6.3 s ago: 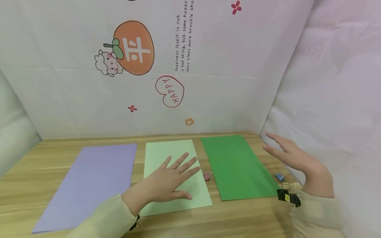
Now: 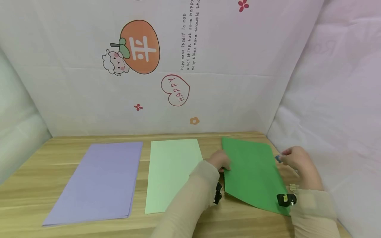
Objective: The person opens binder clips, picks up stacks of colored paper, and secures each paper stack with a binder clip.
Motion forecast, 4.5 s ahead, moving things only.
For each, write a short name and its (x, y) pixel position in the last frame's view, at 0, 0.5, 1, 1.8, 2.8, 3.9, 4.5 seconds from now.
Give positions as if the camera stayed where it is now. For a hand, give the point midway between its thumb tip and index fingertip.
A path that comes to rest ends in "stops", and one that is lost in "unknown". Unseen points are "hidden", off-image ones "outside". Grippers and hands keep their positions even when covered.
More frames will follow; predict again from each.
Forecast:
dark green paper stack: (253, 173) (253, 169) (245, 161) (226, 145) (192, 125) stops
blue binder clip: hidden (276, 153) (272, 149) (270, 132) (238, 125) (230, 126) (229, 127)
left hand: (233, 167) (228, 163) (223, 158) (202, 147) (162, 136) stops

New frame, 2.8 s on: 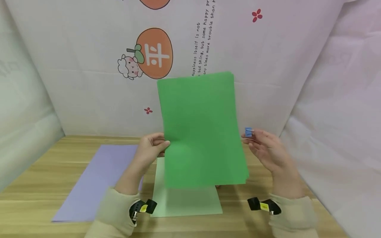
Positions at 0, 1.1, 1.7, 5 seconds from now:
dark green paper stack: (202, 130) (201, 130) (203, 131) (259, 149)
blue binder clip: (248, 132) (240, 133) (239, 134) (289, 147)
left hand: (172, 140) (170, 139) (172, 141) (233, 155)
right hand: (256, 134) (249, 134) (247, 134) (294, 145)

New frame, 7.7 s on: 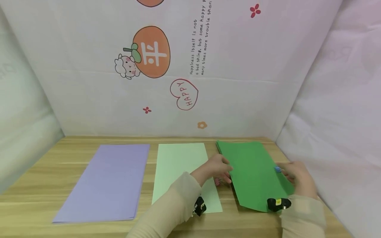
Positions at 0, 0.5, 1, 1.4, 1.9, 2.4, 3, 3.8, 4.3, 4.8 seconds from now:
pink binder clip: (218, 182) (218, 182) (218, 182) (218, 182) (218, 182) (218, 182) (217, 182) (216, 171) (219, 160) (234, 149)
left hand: (235, 166) (238, 178) (212, 175) (196, 171) (193, 178) (193, 184) (191, 191) unknown

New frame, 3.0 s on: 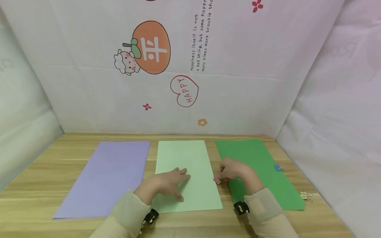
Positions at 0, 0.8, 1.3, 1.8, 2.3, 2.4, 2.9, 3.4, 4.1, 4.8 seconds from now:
pink binder clip: (217, 180) (217, 169) (219, 158) (235, 147) (241, 143) (240, 143) (240, 142) (240, 142) (241, 142) (245, 133)
right hand: (225, 178) (222, 165) (224, 158) (239, 147) (245, 144) (245, 144) (245, 143) (245, 143) (246, 142) (251, 135)

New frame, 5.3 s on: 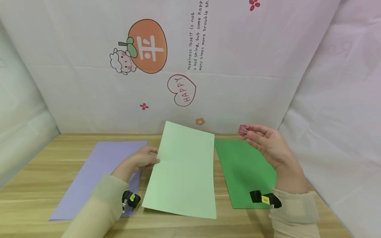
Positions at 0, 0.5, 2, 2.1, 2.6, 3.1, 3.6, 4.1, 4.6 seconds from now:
light green paper stack: (185, 169) (187, 161) (192, 145) stops
pink binder clip: (243, 130) (245, 128) (235, 134) (236, 134) (234, 135) (232, 136) (229, 136) stops
left hand: (163, 156) (164, 151) (162, 139) stops
right hand: (250, 131) (252, 128) (240, 133) (241, 133) (239, 134) (238, 136) (235, 137) stops

